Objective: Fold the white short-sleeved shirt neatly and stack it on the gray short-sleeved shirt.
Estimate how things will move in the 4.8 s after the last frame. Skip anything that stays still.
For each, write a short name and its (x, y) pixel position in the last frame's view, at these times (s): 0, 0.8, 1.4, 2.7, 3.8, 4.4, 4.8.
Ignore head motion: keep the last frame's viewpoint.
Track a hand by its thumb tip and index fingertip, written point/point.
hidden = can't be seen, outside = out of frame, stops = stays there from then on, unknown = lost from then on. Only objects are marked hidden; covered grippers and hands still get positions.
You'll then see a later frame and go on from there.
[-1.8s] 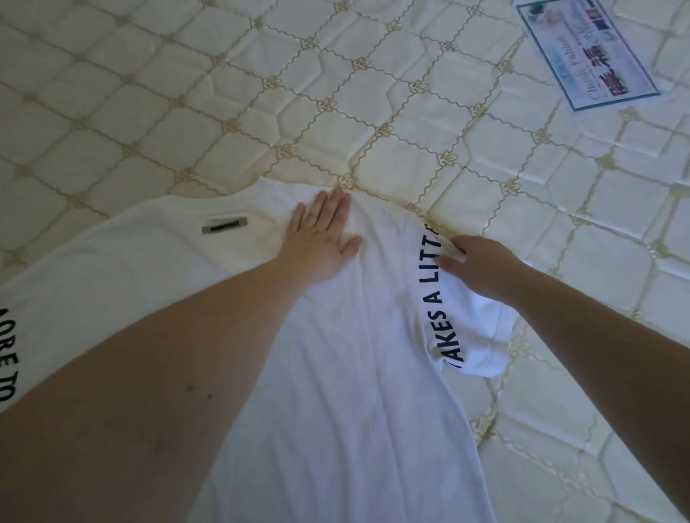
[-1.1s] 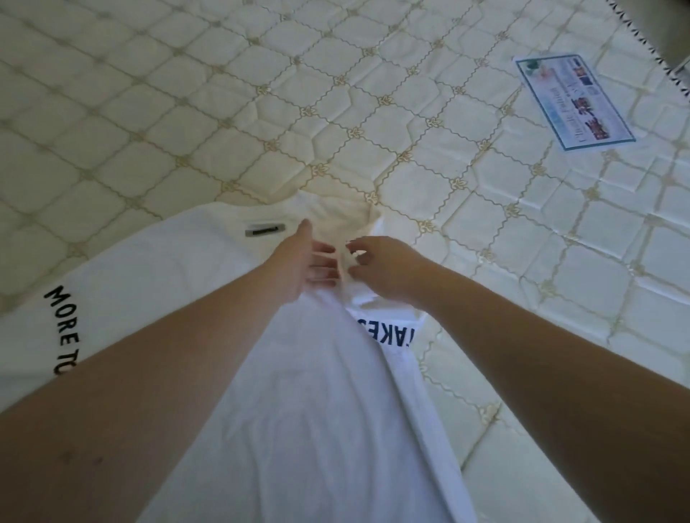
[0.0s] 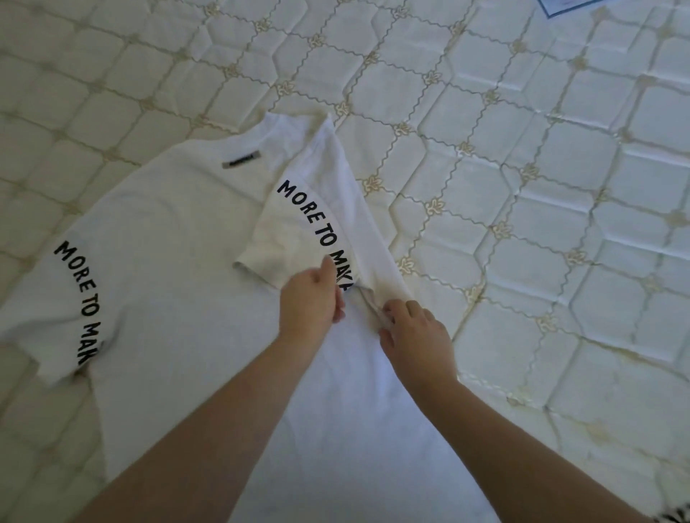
white short-sleeved shirt with black lettering: (253, 329) (261, 334) (257, 330) (257, 331) (258, 319) (273, 308) (263, 309)
left hand: (327, 260)/(339, 290) (421, 388)/(413, 377) (386, 369)/(374, 359) (238, 238)/(219, 238) (346, 139)/(334, 143) (325, 111)/(313, 111) (257, 191)/(239, 179)
right hand: (387, 324)/(389, 309) outside/(455, 510) (442, 522)/(450, 506) (378, 348)/(386, 323) (382, 249)/(380, 234) (374, 259)/(383, 230) (373, 258)/(384, 229)

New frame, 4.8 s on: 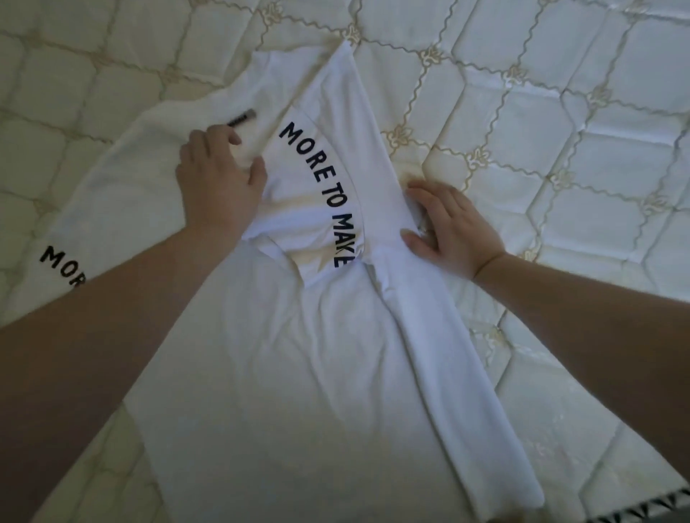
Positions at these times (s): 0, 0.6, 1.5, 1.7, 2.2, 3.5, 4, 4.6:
white short-sleeved shirt with black lettering: (286, 297) (273, 305) (275, 343) (277, 340) (261, 342) (220, 370) (271, 322) (284, 315)
left hand: (259, 163)/(235, 149) (409, 315)/(391, 307) (476, 490)/(477, 497) (478, 507)/outside (351, 444)/(357, 450) outside (176, 240)/(163, 199) (98, 248)/(77, 199)
right hand: (408, 229)/(417, 191) (462, 343)/(451, 313) (513, 491)/(526, 492) (516, 503)/(536, 504) (409, 427)/(412, 404) (128, 268)/(155, 264) (163, 179)/(141, 217) (128, 240)/(122, 257)

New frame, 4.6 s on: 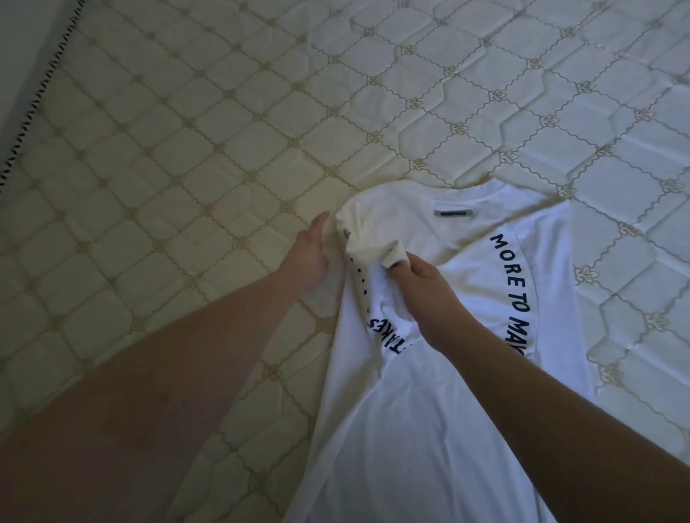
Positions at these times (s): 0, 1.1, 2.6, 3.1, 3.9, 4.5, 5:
white short-sleeved shirt with black lettering: (442, 372) (449, 368) (456, 410) (455, 397) (463, 389) (466, 416) (471, 441)
left hand: (320, 253)/(325, 215) (363, 202)/(354, 193) outside outside outside outside outside
right hand: (392, 263)/(379, 272) (456, 295)/(466, 267) (372, 476)/(370, 468) outside outside outside outside

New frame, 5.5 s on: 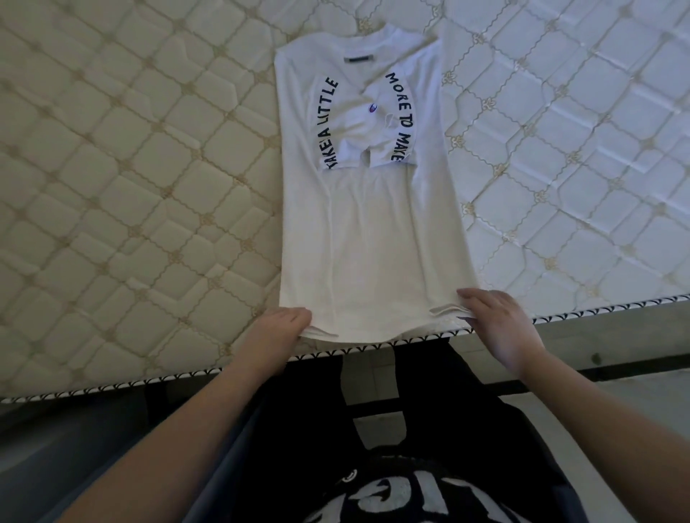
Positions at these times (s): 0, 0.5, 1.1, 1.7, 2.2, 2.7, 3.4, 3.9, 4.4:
white short-sleeved shirt with black lettering: (369, 183) (367, 270) (357, 205) (359, 201) (361, 204) (359, 199) outside (372, 143) (372, 143)
left hand: (294, 339)/(302, 325) (295, 385)/(313, 377) (281, 189)/(296, 188) (283, 130)/(281, 131) (290, 126)/(287, 128) (294, 135)/(289, 127) outside (314, 222)/(317, 205) (297, 179)/(290, 187)
right hand: (469, 318)/(465, 306) (476, 378)/(467, 365) (435, 180)/(426, 176) (419, 114)/(419, 119) (413, 118)/(414, 115) (408, 128)/(419, 120) outside (445, 224)/(426, 213) (444, 190)/(447, 205)

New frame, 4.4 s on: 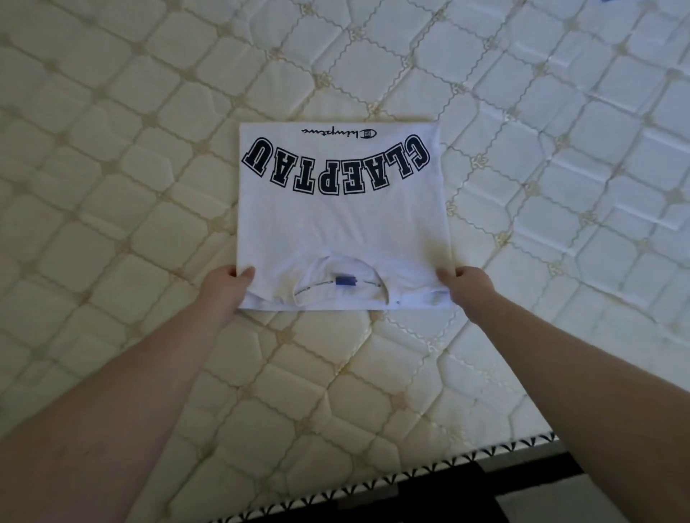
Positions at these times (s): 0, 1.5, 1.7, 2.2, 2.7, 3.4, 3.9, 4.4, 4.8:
white short-sleeved shirt with black lettering: (343, 216) (280, 253) (271, 255) (281, 254) (277, 260) (245, 272) (227, 279) (258, 362) outside
left hand: (251, 267)/(245, 274) (171, 269)/(163, 262) (203, 340)/(205, 335) (284, 369)/(278, 373) (264, 375)/(259, 372) (222, 372)/(217, 368) (170, 367)/(186, 350) outside outside
right hand: (438, 269)/(443, 284) (264, 394)/(278, 411) (288, 346)/(285, 364) (235, 282)/(226, 283) (196, 215)/(177, 197) (182, 198)/(196, 180) (218, 187)/(224, 187) (652, 178)/(543, 196) outside

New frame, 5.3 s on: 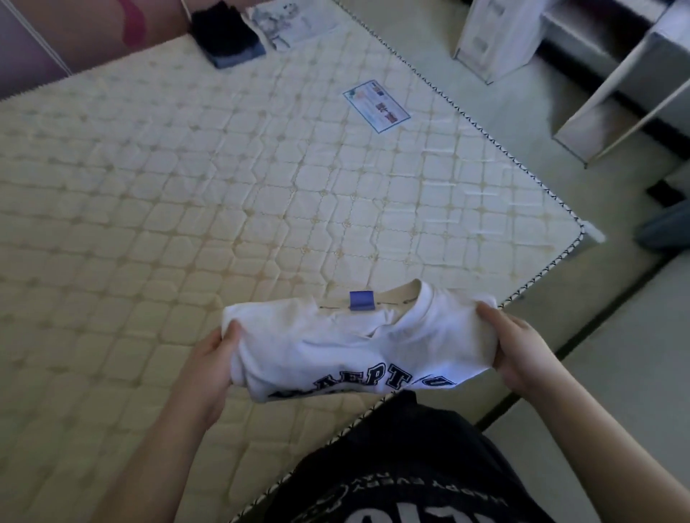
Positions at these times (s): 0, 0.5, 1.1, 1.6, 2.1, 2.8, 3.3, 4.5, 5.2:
white short-sleeved shirt with black lettering: (361, 347) (440, 363) (641, 385) outside outside outside outside outside outside
left hand: (237, 319)/(255, 325) (347, 267)/(356, 274) (610, 247)/(611, 261) outside outside outside outside outside outside
right hand: (477, 304)/(465, 317) (618, 386)/(589, 391) outside outside outside outside outside outside outside

